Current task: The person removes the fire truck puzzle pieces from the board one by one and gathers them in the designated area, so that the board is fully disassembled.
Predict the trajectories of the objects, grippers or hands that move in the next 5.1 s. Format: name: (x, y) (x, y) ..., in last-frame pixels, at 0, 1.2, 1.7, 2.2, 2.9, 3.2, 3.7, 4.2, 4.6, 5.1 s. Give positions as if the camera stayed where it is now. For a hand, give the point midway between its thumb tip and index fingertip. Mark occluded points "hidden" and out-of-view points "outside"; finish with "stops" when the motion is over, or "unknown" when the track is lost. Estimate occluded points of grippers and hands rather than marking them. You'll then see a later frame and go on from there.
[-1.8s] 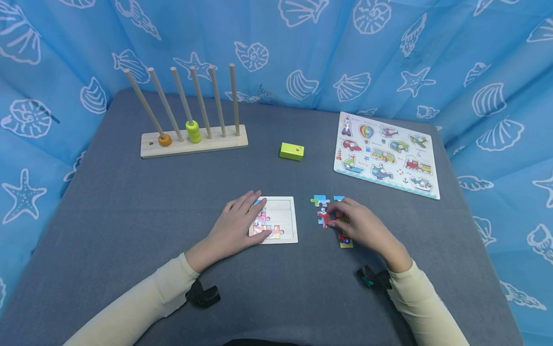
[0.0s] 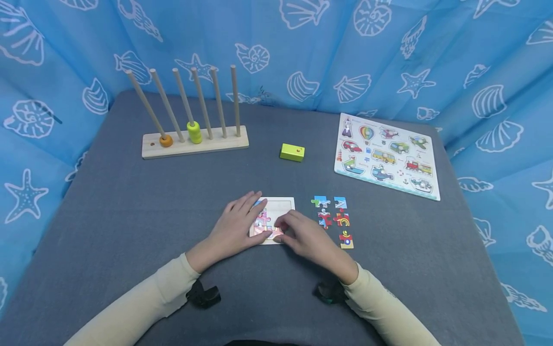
red puzzle piece with wheel: (274, 233) (273, 232) (272, 232) (273, 233) (316, 234) (323, 238) (329, 240) stops
right hand: (281, 232) (281, 231) (280, 232) (283, 230) (327, 229) (335, 234) (338, 234) (338, 240) stops

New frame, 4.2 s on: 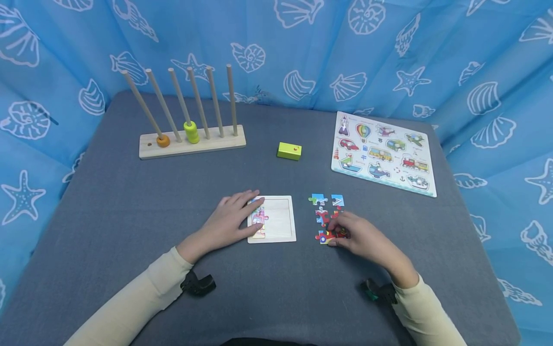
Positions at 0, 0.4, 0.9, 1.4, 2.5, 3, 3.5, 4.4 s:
right hand: (335, 237) (335, 239) (335, 240) (319, 223) (269, 211) (269, 210) (269, 205) (268, 201)

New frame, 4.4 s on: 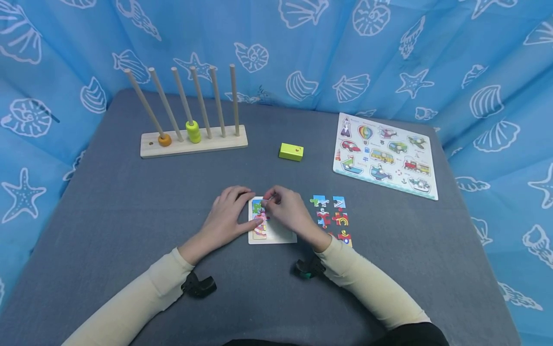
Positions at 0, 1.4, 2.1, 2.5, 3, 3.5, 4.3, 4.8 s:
blue corner puzzle piece with green tree: (257, 206) (301, 201) stops
right hand: (269, 202) (312, 197) (311, 201) (312, 202) (312, 201) (303, 204) (268, 220) (269, 219)

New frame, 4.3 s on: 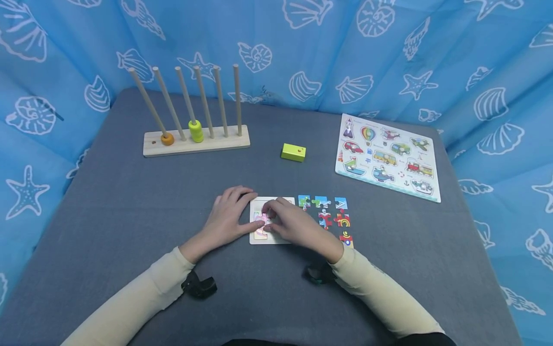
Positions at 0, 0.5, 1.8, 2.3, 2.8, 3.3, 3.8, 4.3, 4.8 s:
pink and blue puzzle piece: (261, 219) (260, 220) (261, 219) (291, 210) (307, 220) stops
right hand: (269, 220) (270, 219) (271, 214) (300, 206) (316, 216) (316, 216) (314, 221) (312, 221) (287, 231)

